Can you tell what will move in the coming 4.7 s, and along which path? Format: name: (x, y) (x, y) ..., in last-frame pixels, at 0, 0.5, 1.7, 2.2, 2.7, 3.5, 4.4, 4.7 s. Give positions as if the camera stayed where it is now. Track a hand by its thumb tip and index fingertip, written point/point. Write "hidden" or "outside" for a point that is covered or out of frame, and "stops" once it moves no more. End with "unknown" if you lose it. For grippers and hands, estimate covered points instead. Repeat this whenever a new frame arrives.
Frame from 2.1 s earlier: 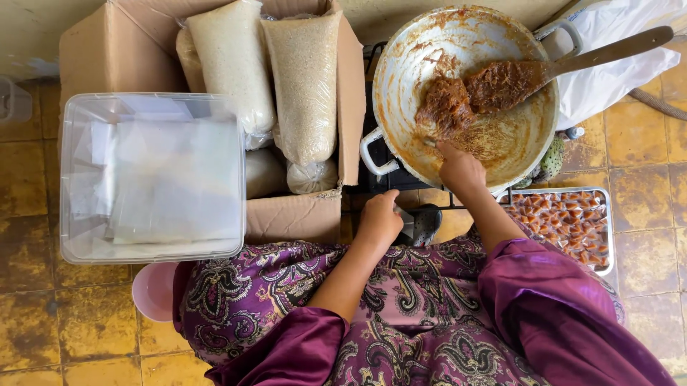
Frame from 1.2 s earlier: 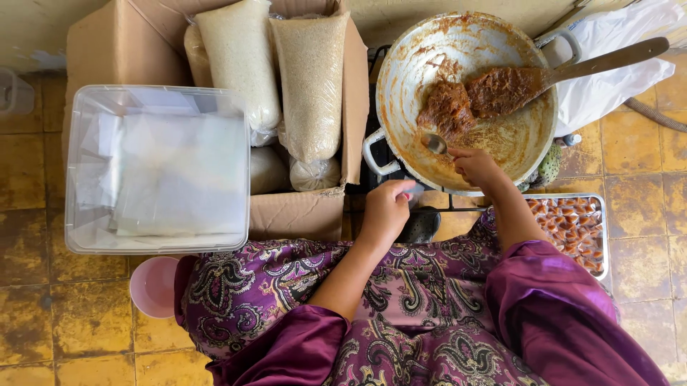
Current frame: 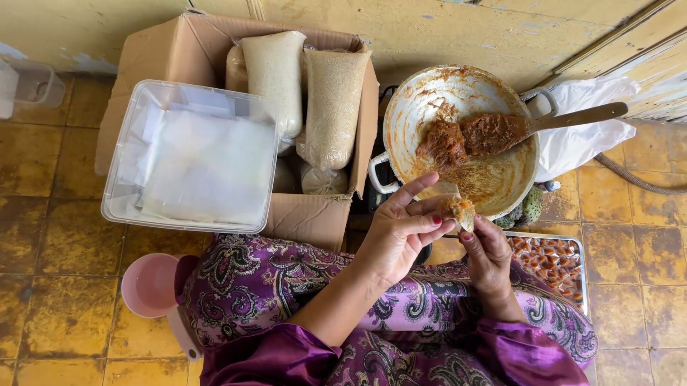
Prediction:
small metal spoon: (466, 220) (459, 211) (484, 202) stops
clear plastic sweet wrapper: (442, 200) (431, 196) (430, 212) (444, 217) (459, 230) (493, 269) (538, 340) (539, 340)
left hand: (440, 218)/(435, 176) (428, 211)/(420, 175) (419, 205)/(422, 200) (429, 217)/(439, 208) (466, 248)/(470, 217) (500, 282)/(500, 255) (530, 347)/(536, 322) (526, 343)/(532, 317)
right hand: (467, 235)/(477, 213) (465, 226)/(468, 205) (444, 220)/(442, 209) (466, 226)/(450, 208) (489, 246)/(490, 217) (518, 282)/(521, 291) (575, 350)/(526, 274) (604, 377)/(515, 265)

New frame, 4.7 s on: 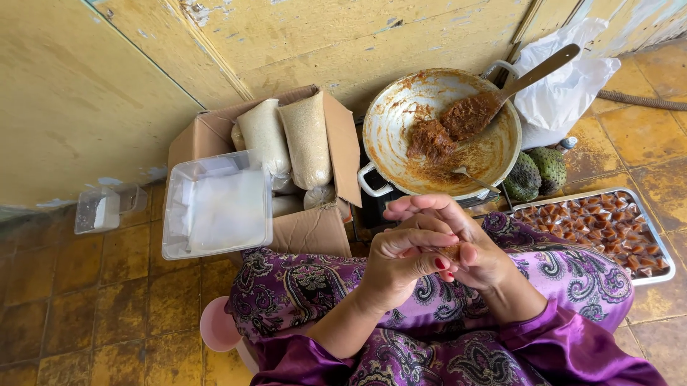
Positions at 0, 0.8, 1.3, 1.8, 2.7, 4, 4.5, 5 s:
clear plastic sweet wrapper: (449, 253) (437, 230) (437, 236) (440, 221) (434, 203) (452, 213) (450, 210) (455, 216)
left hand: (448, 261)/(451, 240) (425, 232)/(431, 205) (432, 222)/(437, 222) (431, 211)/(436, 207) (422, 198)/(425, 190) (449, 223)/(445, 216) (444, 220)/(443, 206) (452, 227)/(448, 221)
right hand: (478, 257)/(417, 201) (448, 232)/(449, 227) (445, 224)/(445, 229) (444, 212)/(442, 221) (443, 209)/(441, 193) (458, 222)/(459, 215) (459, 216)/(458, 208) (455, 226)/(452, 219)

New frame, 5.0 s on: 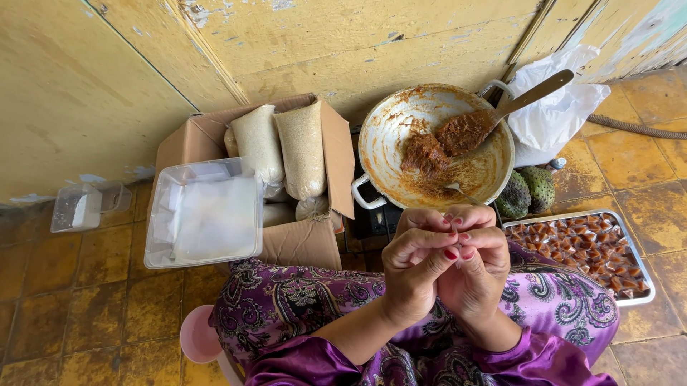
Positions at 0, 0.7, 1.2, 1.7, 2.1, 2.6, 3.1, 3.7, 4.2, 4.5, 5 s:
small metal spoon: (458, 190) (458, 190) (458, 190) (458, 190) (458, 190) (448, 167) (413, 159) (402, 166) (410, 169) (414, 173) (406, 168)
left hand: (453, 252)/(449, 245) (453, 246)/(451, 239) (423, 254)/(437, 284) (655, 245)/(609, 283) (469, 221)/(463, 245) (377, 208)/(377, 213) (364, 215)/(373, 217) stops
right hand: (455, 249)/(452, 242) (444, 236)/(440, 236) (674, 261)/(667, 253) (635, 223)/(640, 213) (477, 183)/(477, 187) (461, 179)/(461, 178) (415, 175)/(419, 164) (415, 179)/(416, 174) (422, 181)/(418, 175) (427, 182)/(420, 175) (425, 183)/(414, 178)

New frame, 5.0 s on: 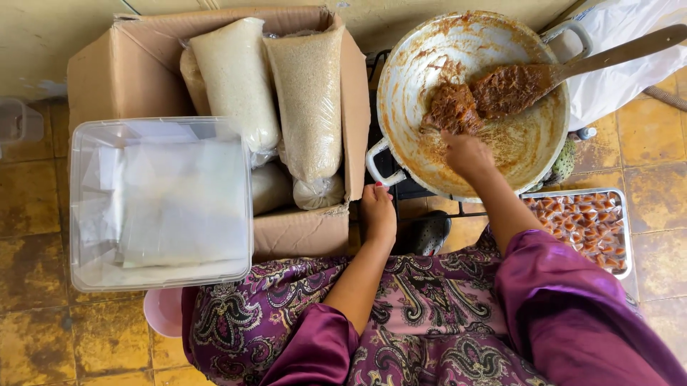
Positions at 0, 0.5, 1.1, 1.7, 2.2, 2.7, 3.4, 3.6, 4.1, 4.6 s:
small metal spoon: (437, 130) (444, 128) (435, 129) (447, 131) (443, 147) (465, 159) (499, 147) (498, 145) (501, 147) (510, 170)
clear plastic sweet wrapper: hidden hidden hidden hidden hidden hidden (155, 173) (178, 202) (171, 198) (449, 190)
left hand: (377, 184)/(387, 189) (378, 183)/(387, 187) (381, 179)/(390, 185) (381, 180)/(391, 184) (382, 177)/(391, 182) (438, 211)/(441, 225) (169, 196)/(153, 186) (140, 210)/(162, 200) (146, 203)/(151, 173) (444, 227)/(447, 237)
right hand: (454, 150)/(438, 139) (461, 144)/(450, 132) (445, 150)/(439, 140) (459, 148)/(453, 136) (452, 159)/(445, 151) (479, 168)/(467, 151) (503, 154)/(494, 138) (502, 153)/(493, 139) (504, 153)/(497, 137) (497, 172)/(491, 151)

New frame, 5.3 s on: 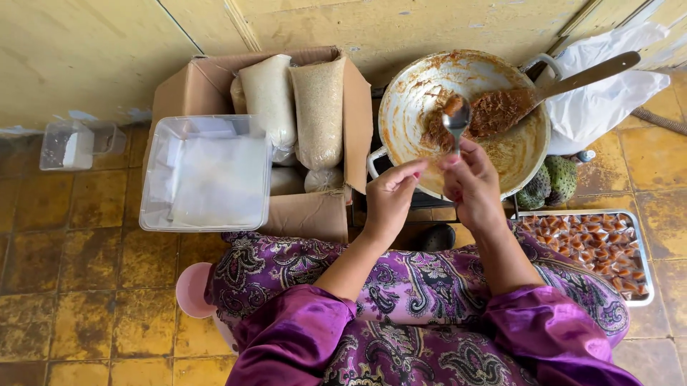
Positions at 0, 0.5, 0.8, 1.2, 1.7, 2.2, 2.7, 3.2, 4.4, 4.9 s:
small metal spoon: (456, 131) (429, 164) (419, 165) (427, 173) (430, 171) (486, 124) hidden hidden hidden (471, 173)
clear plastic sweet wrapper: (430, 168) (413, 152) (406, 153) (410, 157) (407, 159) (401, 166) (411, 166) (420, 177) (420, 181) (432, 197)
left hand: (417, 177)/(425, 169) (409, 172)/(407, 144) (408, 171)/(397, 139) (407, 175)/(395, 142) (404, 173)/(392, 143) (398, 175)/(387, 152) (398, 166)/(403, 160) (403, 172)/(408, 169) (422, 186)/(421, 169) (428, 205)/(432, 182)
right hand: (453, 156)/(453, 137) (451, 188)/(442, 168) (444, 188)/(436, 168) (441, 193)/(439, 173) (442, 190)/(441, 171) (494, 155)/(496, 147) (448, 164)/(437, 164) (436, 187)/(428, 180) (437, 191)/(440, 189) (447, 201)/(443, 164)

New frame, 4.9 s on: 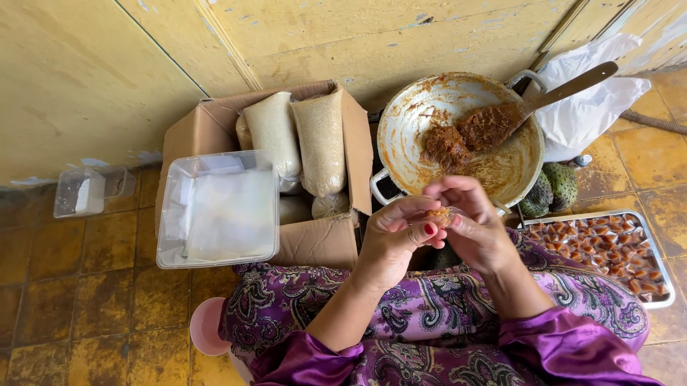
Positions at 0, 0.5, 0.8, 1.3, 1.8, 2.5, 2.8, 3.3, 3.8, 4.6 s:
clear plastic sweet wrapper: (439, 217) (437, 218) (439, 216) (433, 220) (439, 221) (425, 200) (423, 198) (430, 212) (429, 215) (427, 207)
left hand: (436, 224)/(437, 202) (434, 219)/(436, 201) (438, 218)/(436, 200) (422, 210)/(429, 192) (429, 209)/(433, 205) (412, 199)/(417, 189) (414, 200)/(417, 188) (421, 214)/(422, 201) (422, 221)/(421, 210) (417, 215)/(417, 204)
right hand: (453, 220)/(446, 183) (458, 213)/(413, 177) (448, 209)/(418, 173) (446, 208)/(445, 211) (450, 202)/(448, 213) (431, 208)/(430, 192) (433, 205)/(432, 191) (439, 215)/(437, 205) (437, 220)/(432, 211) (436, 211)/(438, 209)

